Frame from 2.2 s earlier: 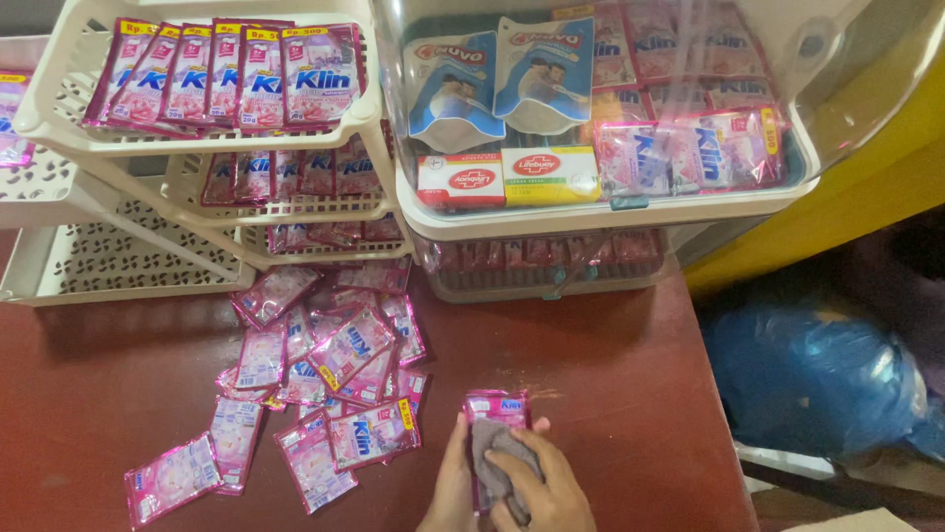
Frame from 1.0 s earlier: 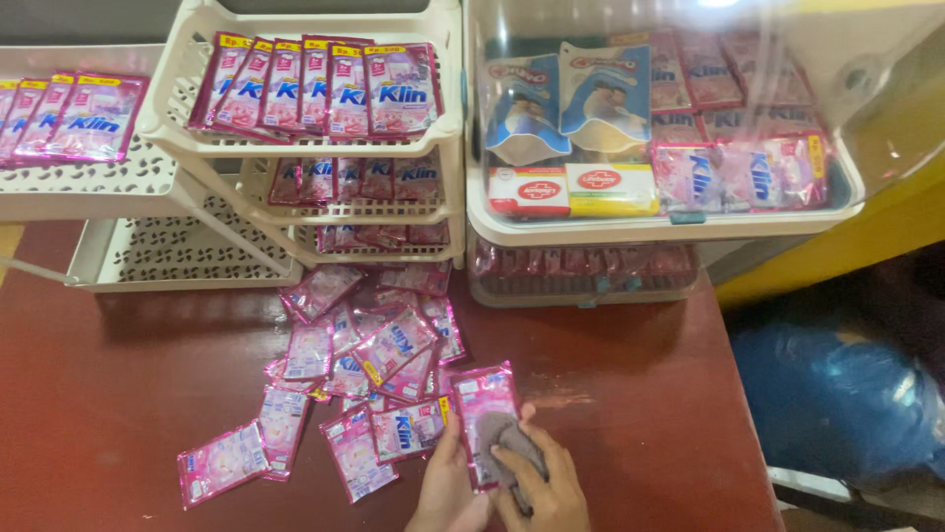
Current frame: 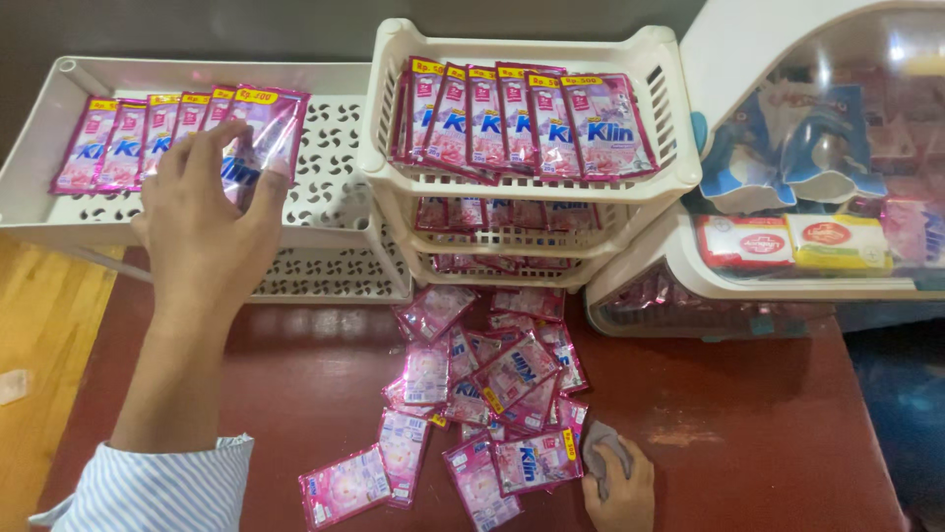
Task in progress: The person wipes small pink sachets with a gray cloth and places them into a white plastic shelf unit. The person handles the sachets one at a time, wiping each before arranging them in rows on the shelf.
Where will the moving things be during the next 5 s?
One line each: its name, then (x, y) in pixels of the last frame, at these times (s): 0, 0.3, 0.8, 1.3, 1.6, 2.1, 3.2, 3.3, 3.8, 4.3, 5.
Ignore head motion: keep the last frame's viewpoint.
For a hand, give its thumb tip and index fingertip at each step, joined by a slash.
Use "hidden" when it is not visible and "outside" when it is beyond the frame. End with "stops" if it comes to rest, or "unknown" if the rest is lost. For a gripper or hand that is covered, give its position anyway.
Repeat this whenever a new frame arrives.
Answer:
gray cloth: (602, 449) (601, 456) (602, 459) (604, 460) (598, 459) (641, 476) (730, 478) (735, 468) (693, 499) (745, 486) (707, 501)
pink Klin sachet: (263, 145) (278, 111) (293, 139) (301, 143) stops
pink Klin sachet: (425, 372) (425, 372) (425, 372) (425, 372) (425, 372) (421, 390) (699, 476) (702, 484) (710, 474) (696, 482) (682, 480)
left hand: (276, 175)/(233, 131) (311, 141)/(250, 92) (322, 181)/(279, 139) (324, 236)/(290, 193) (455, 376)/(412, 334) (430, 372)/(413, 336) (663, 468)/(695, 453) (663, 472)/(681, 443) (660, 463)/(698, 445) (653, 459)/(674, 426) (644, 458)/(685, 442)
right hand: (590, 475)/(599, 446) (590, 478)/(598, 452) (590, 483)/(598, 456) (591, 484)/(600, 456) (589, 483)/(596, 453) (637, 497)/(639, 471) (726, 511)/(727, 470) (725, 513)/(729, 471) (678, 525)/(697, 514) (725, 500)/(732, 466) (706, 526)/(702, 484)

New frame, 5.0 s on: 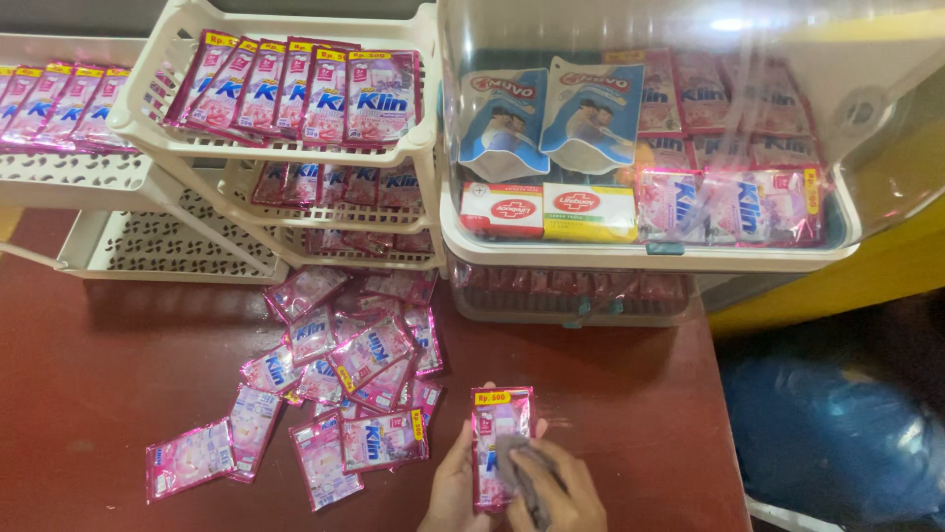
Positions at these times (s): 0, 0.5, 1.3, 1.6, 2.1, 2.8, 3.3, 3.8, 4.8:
gray cloth: (521, 467) (553, 446) (547, 447) (547, 457) (547, 446) (548, 454) (522, 483) (555, 459) (483, 470)
pink Klin sachet: (501, 446) (513, 455) (521, 469) (515, 466) (520, 474) (516, 463) (511, 451) (487, 453) (449, 450)
left hand: (473, 427)/(515, 412) (476, 430)/(519, 420) (485, 436)/(528, 427) (478, 437)/(525, 424) (488, 442)/(531, 433) (479, 433)/(524, 426) (453, 435)/(521, 415) (422, 427)/(493, 402) (410, 429)/(456, 405)
right hand: (518, 491)/(517, 450) (538, 475)/(547, 435) (534, 478)/(547, 439) (542, 487)/(540, 447) (538, 484)/(548, 442) (546, 486)/(549, 446) (504, 502)/(531, 471) (526, 471)/(555, 454) (479, 501)/(478, 452)

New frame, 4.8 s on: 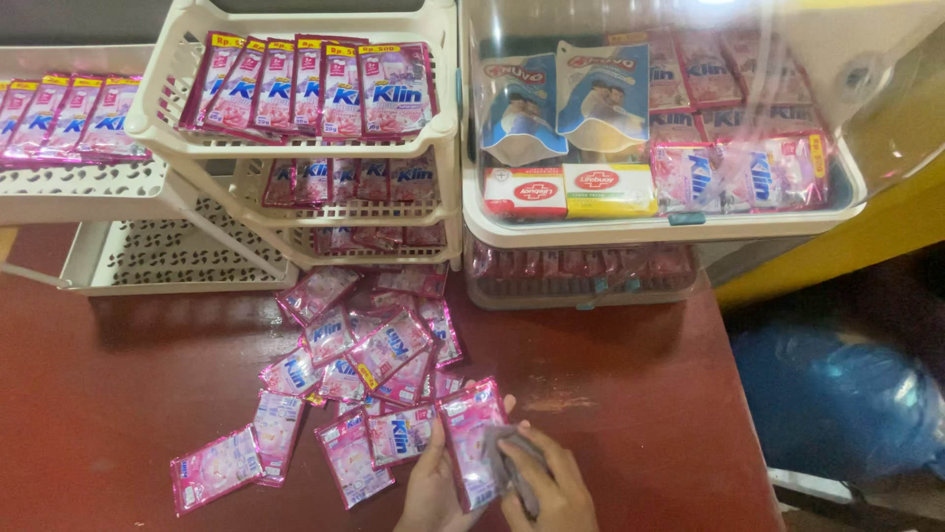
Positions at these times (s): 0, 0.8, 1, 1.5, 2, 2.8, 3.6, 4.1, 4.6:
gray cloth: (512, 460) (466, 462) (411, 476) (464, 438) (458, 441) (457, 438) (502, 457) (548, 457) (525, 445)
pink Klin sachet: (477, 442) (433, 447) (422, 441) (87, 315) (115, 114) (153, 126) (174, 110) stops
pink Klin sachet: (390, 350) (390, 350) (390, 350) (390, 350) (390, 350) (390, 350) (415, 356) (398, 362) (511, 469)
left hand: (438, 424)/(482, 397) (395, 418)/(452, 413) (384, 422)/(443, 431) outside/(115, 253) (107, 76)/(78, 89) (145, 121)/(121, 90) (417, 347)/(435, 324) (380, 348)/(378, 341) (490, 466)/(517, 430)
right hand: (511, 491)/(507, 442) (466, 491)/(463, 448) (407, 511)/(405, 466) (461, 454)/(467, 425) (450, 456)/(457, 431) (451, 453)/(460, 428) (499, 472)/(504, 451) (546, 466)/(553, 444) (522, 460)/(528, 426)

